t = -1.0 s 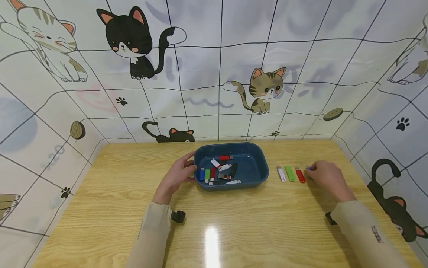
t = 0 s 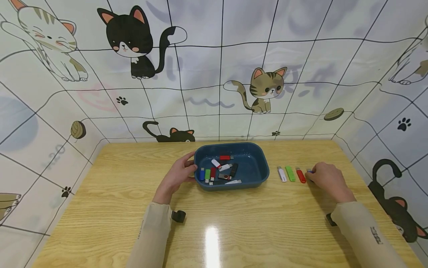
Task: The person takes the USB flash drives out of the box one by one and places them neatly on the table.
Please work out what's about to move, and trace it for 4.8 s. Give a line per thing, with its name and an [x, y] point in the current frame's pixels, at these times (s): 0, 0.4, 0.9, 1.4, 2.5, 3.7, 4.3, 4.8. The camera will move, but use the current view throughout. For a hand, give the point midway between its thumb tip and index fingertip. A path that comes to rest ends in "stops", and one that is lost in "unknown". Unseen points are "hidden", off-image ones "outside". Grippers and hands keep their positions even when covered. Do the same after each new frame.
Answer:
black USB flash drive: [233, 170] [233, 170] [233, 170] [233, 170] [233, 172] [235, 171] [240, 165] [245, 161]
right hand: [314, 178] [315, 167] [291, 157] [260, 163] [236, 175] [237, 175] [242, 168] [245, 164]

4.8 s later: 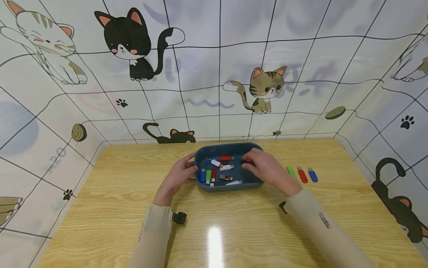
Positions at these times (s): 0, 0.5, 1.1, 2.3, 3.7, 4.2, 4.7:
black USB flash drive: [245, 162] [259, 155] [286, 157] [317, 165] [323, 175] [323, 175] hidden
right hand: [246, 164] [260, 158] [286, 153] [318, 161] [324, 172] [324, 173] unknown

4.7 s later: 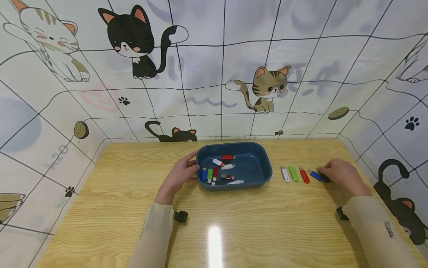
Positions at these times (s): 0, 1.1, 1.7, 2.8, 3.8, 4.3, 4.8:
white USB flash drive: [235, 182] [235, 182] [235, 182] [235, 182] [234, 182] [236, 176] [238, 174]

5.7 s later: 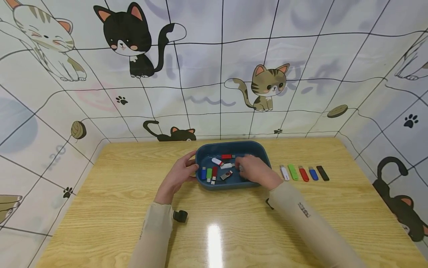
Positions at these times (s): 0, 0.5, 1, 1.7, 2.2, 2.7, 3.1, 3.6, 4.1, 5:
white USB flash drive: [241, 168] [241, 167] [242, 164] [253, 161] [267, 163] [288, 167] [305, 171] [318, 178] [328, 183] [333, 194]
right hand: [241, 170] [245, 171] [247, 169] [254, 162] [269, 164] [289, 167] [306, 170] [322, 176] [332, 181] [335, 190]

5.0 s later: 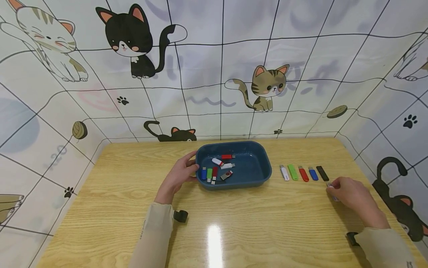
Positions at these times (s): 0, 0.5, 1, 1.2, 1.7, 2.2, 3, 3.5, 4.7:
right hand: [335, 190] [335, 189] [334, 178] [323, 174] [284, 165] [258, 167] [235, 173] stops

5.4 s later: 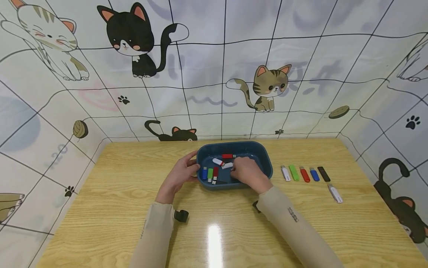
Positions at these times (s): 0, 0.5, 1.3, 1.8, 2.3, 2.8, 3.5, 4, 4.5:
red and silver swivel USB flash drive: [233, 169] [238, 166] [254, 161] [267, 162] [285, 164] [304, 171] [321, 185] stops
right hand: [239, 174] [240, 169] [254, 164] [267, 165] [283, 166] [304, 171] [326, 184] [326, 187] [325, 188]

